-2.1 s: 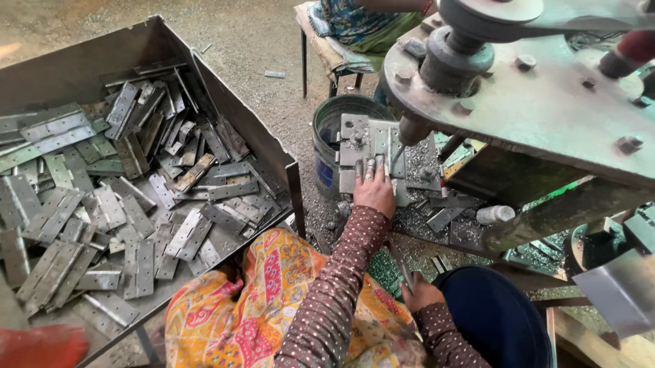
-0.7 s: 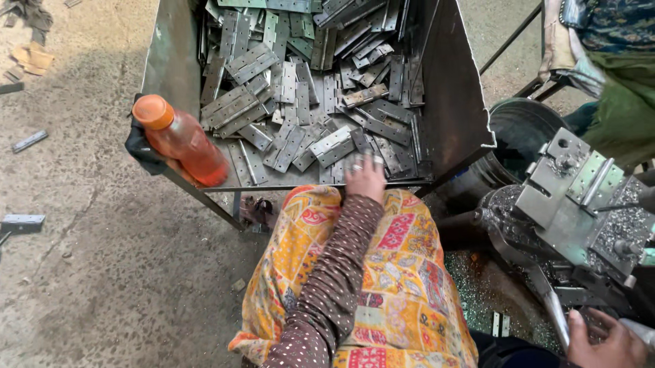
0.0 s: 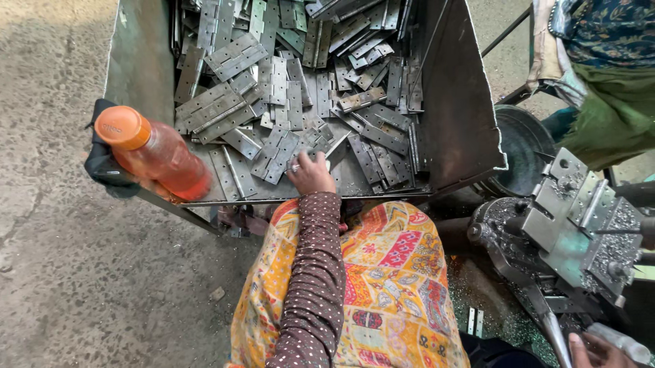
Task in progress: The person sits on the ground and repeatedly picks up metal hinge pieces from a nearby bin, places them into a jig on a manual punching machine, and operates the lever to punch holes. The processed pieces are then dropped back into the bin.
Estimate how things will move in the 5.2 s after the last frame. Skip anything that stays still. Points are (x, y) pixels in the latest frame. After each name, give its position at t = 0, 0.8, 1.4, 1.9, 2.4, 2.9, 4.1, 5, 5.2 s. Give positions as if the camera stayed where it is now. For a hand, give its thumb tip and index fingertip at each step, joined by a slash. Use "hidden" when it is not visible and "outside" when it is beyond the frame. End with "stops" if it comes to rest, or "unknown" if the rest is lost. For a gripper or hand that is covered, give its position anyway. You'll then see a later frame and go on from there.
steel hinge with holes: (591, 202) (591, 202) (591, 202) (601, 204) (601, 194) hidden hidden hidden hidden
tarnished steel hinge with holes: (318, 162) (472, 217) (601, 279) (601, 266) (599, 251) (601, 254) (613, 243) (626, 226) (628, 223)
metal machine lever: (553, 331) (574, 356) (572, 354) (511, 335) (521, 325) (518, 334) (508, 338) (516, 336) (500, 334)
left hand: (317, 162)/(317, 157) (441, 211)/(440, 199) (570, 304)/(570, 280) (561, 283)/(557, 273) (564, 271)/(561, 262) (562, 274)/(557, 266) (569, 263)/(565, 255) (575, 243)/(570, 238) (574, 244)/(569, 239)
right hand: (571, 328)/(588, 333) (594, 360)/(594, 358) (560, 352)/(588, 346) (497, 346)/(510, 348) (502, 338)/(520, 344) (497, 342)/(517, 346) (492, 348)/(512, 350) (500, 346)/(511, 351) (487, 343)/(502, 342)

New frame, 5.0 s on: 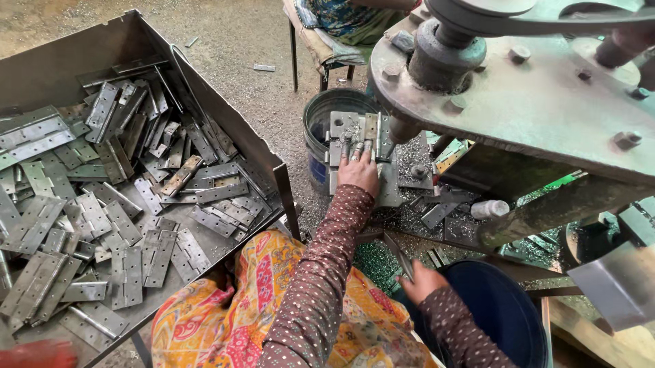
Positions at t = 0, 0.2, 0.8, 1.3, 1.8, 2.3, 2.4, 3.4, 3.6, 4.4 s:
tarnished steel hinge with holes: (378, 137) (377, 134) (392, 195) (365, 178) (379, 179) (380, 174) (379, 178) (378, 155) (378, 150) (377, 146)
metal machine lever: (401, 260) (394, 266) (420, 253) (420, 253) (420, 253) (402, 257) (397, 275) (407, 248) (400, 262) (398, 266)
left hand: (371, 168)/(369, 166) (370, 169)/(368, 167) (391, 224)/(388, 209) (398, 186)/(393, 178) (370, 201)/(366, 187) (379, 200)/(374, 191) (378, 201)/(374, 194) (378, 186)/(374, 179) (378, 180)/(375, 173) (378, 182)/(375, 178)
right hand: (396, 276)/(411, 272) (390, 280)/(405, 270) (436, 233)/(458, 221) (438, 234)/(462, 222) (430, 234)/(446, 224) (402, 269)/(418, 252) (392, 287)/(406, 273) (398, 275)/(418, 262) (399, 277)/(414, 268) (394, 287)/(408, 277)

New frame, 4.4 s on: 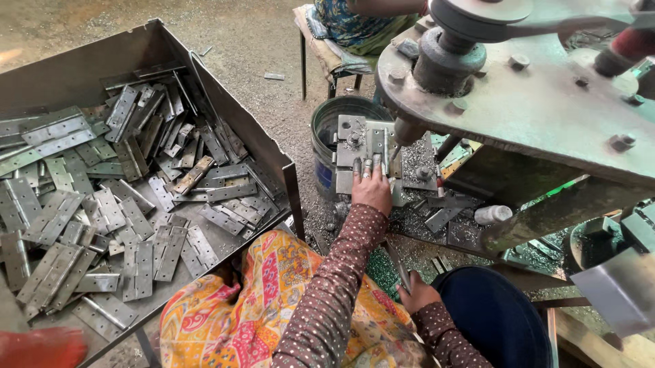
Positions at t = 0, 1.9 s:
left hand: (384, 187)/(382, 183) (210, 245)/(207, 245)

